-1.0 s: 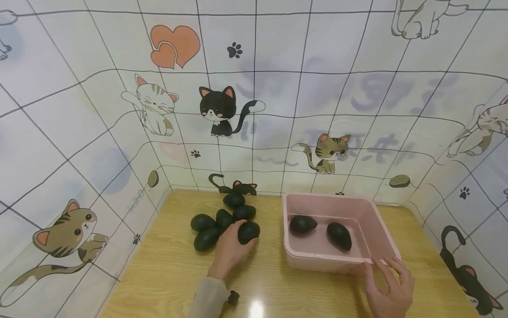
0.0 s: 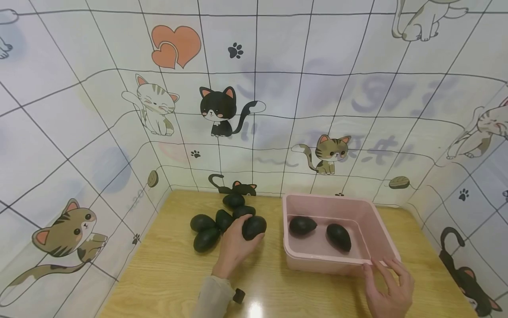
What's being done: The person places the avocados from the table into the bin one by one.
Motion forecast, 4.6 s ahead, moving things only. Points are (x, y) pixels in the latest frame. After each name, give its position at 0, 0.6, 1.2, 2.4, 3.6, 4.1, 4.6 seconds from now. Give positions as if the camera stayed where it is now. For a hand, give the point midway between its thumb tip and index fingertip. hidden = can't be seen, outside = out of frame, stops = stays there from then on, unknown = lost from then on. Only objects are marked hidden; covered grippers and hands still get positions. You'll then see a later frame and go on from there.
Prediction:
dark green avocado: (254, 227) (256, 225) (260, 224) (268, 225) (287, 230) (293, 232) (298, 233)
left hand: (260, 224) (263, 222) (266, 221) (276, 221) (295, 226) (303, 230) (307, 230)

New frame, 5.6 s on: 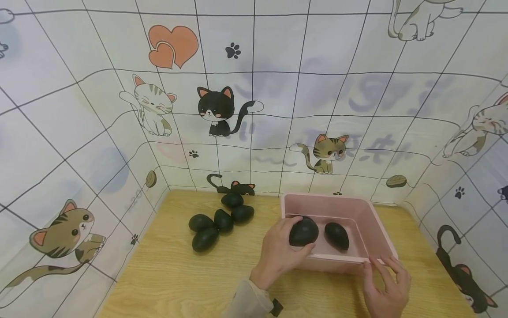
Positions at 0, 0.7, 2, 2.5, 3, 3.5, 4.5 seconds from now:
dark green avocado: (303, 233) (319, 238) stops
left hand: (312, 231) (303, 230) (284, 223) (278, 223) (274, 223) (269, 224) (258, 225)

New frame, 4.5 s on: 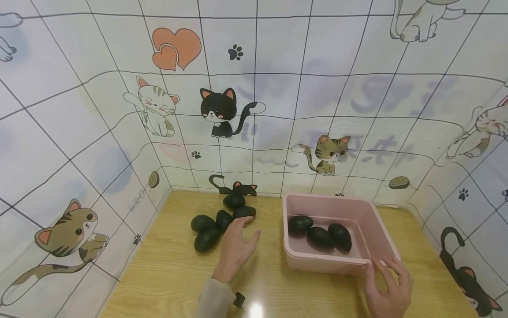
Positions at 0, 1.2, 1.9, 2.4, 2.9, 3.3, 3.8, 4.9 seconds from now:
left hand: (260, 225) (245, 226) (239, 228) (233, 229) (228, 228) (222, 229) (214, 231) (218, 238)

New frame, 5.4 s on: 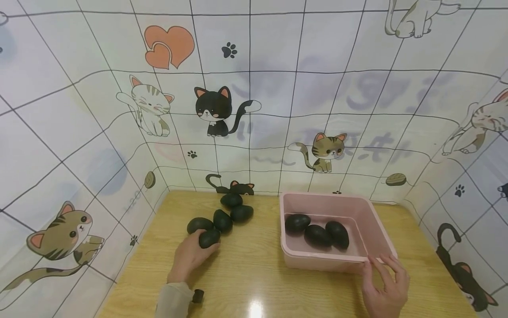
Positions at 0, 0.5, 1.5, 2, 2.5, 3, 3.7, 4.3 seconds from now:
dark green avocado: (208, 239) (209, 237) (214, 232) (215, 230) (219, 228) (224, 227) (228, 227) (234, 226)
left hand: (215, 237) (216, 235) (222, 233) (223, 228) (226, 227) (232, 225) (237, 224) (242, 223)

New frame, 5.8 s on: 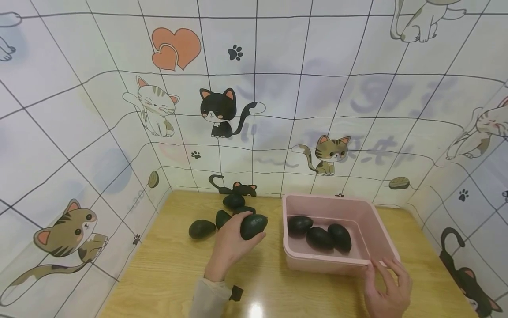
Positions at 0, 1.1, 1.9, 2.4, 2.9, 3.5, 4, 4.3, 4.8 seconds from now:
dark green avocado: (253, 226) (272, 230) (294, 233) (304, 233) (314, 235) (302, 240) stops
left hand: (261, 222) (277, 227) (298, 231) (308, 231) (317, 235) (306, 229) (294, 227) (286, 225) (278, 226)

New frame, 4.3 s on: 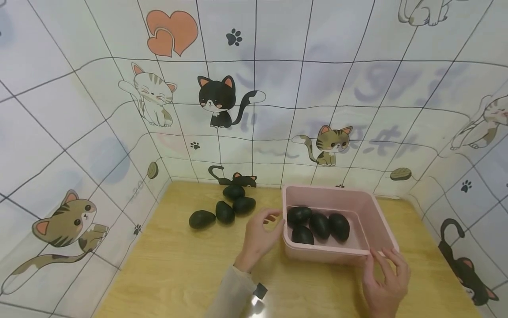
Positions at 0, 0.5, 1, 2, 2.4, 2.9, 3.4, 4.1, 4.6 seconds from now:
left hand: (286, 217) (278, 218) (273, 219) (260, 219) (257, 220) (250, 220) (246, 221) (238, 222) (229, 219)

